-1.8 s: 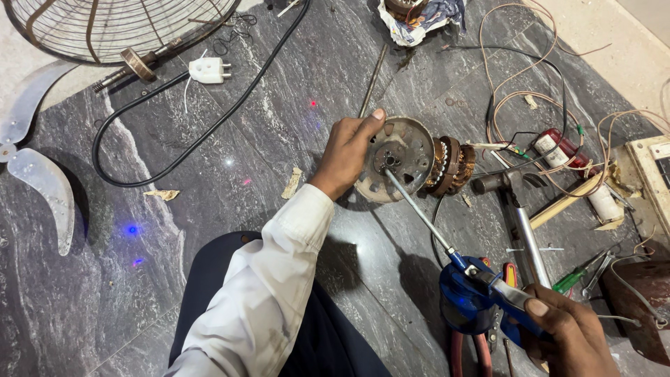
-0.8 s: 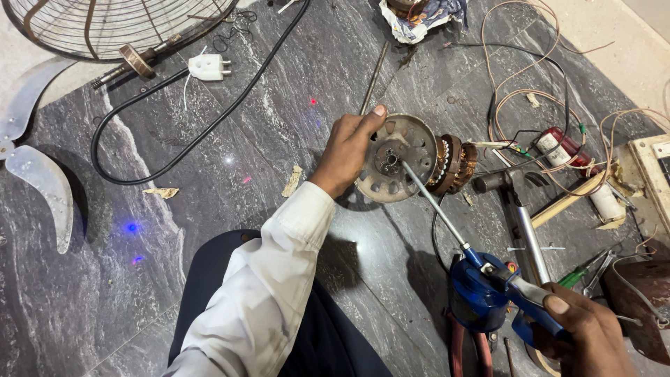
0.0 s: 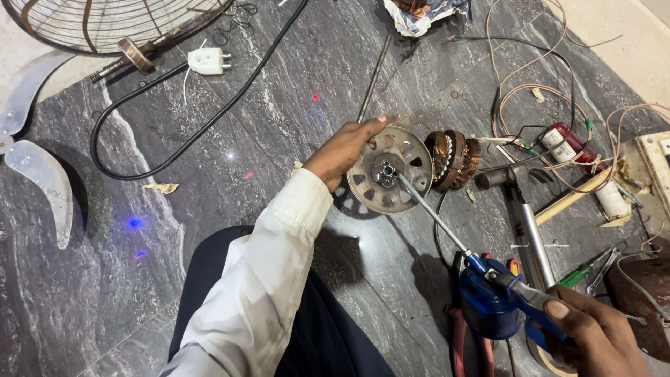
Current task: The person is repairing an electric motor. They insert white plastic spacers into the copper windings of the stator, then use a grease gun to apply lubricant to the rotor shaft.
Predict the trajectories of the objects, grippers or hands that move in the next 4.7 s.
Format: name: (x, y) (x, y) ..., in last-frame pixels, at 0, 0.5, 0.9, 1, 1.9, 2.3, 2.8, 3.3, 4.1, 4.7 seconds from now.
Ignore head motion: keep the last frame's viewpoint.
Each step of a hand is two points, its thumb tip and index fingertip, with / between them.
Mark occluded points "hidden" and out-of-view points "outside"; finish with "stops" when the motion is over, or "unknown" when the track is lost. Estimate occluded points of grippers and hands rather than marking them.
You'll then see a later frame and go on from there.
left hand: (383, 119)/(386, 134) (386, 123)/(391, 133) (385, 124)/(392, 136) (386, 124)/(392, 135) (392, 131)/(391, 143) stops
right hand: (556, 308)/(551, 303) (555, 306)/(555, 299) (555, 315)/(553, 299) (553, 328)/(552, 312) (555, 301)/(553, 298) (553, 303)/(552, 297) (557, 303)/(554, 297) (564, 300)/(555, 300) (555, 305)/(552, 302) (567, 305)/(563, 317)

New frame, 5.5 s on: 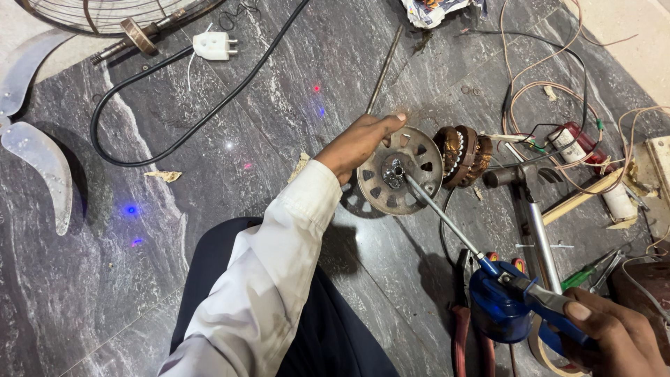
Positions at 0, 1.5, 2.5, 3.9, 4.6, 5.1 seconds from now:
right hand: (577, 308)/(570, 301) (586, 306)/(571, 307) (576, 310)/(565, 310) (574, 306)/(561, 316) (582, 306)/(568, 321) (581, 308)/(568, 322)

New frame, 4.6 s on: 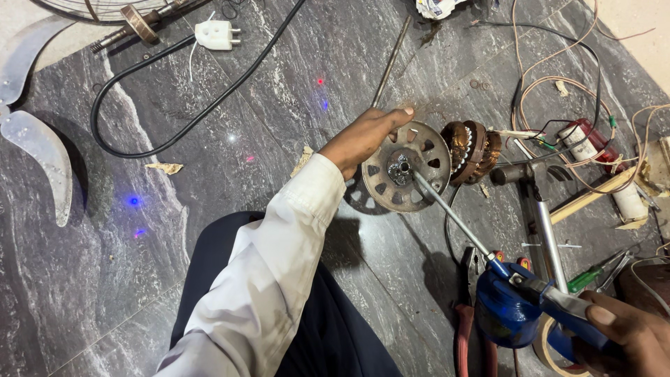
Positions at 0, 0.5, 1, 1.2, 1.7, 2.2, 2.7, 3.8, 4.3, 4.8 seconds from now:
left hand: (410, 115)/(397, 123) (411, 114)/(400, 124) (412, 115)/(399, 127) (411, 115)/(401, 129) (415, 119)/(405, 130) (421, 123)/(413, 134) (424, 125)/(417, 137) (422, 122)/(410, 137) stops
right hand: (596, 307)/(581, 322) (594, 309)/(580, 322) (591, 310)/(577, 319) (590, 307)/(575, 318) (591, 305)/(573, 316) (593, 299)/(583, 297) (592, 307)/(586, 297) (594, 307)/(582, 313) (585, 308)/(579, 320) (585, 307)/(582, 323)

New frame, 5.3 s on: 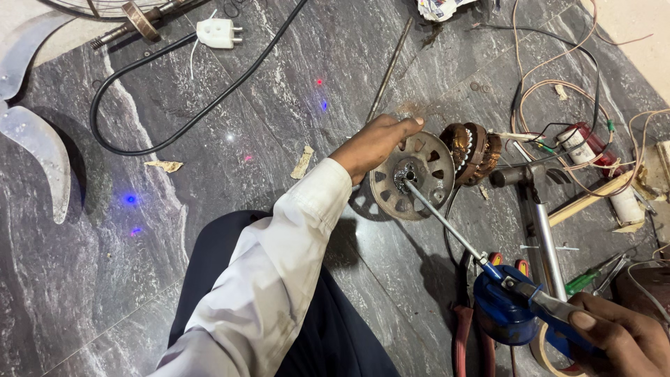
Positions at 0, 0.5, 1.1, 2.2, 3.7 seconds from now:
left hand: (420, 124)/(408, 136) (420, 123)/(407, 133) (420, 124)/(406, 133) (418, 120)/(408, 130) (425, 131)/(420, 146)

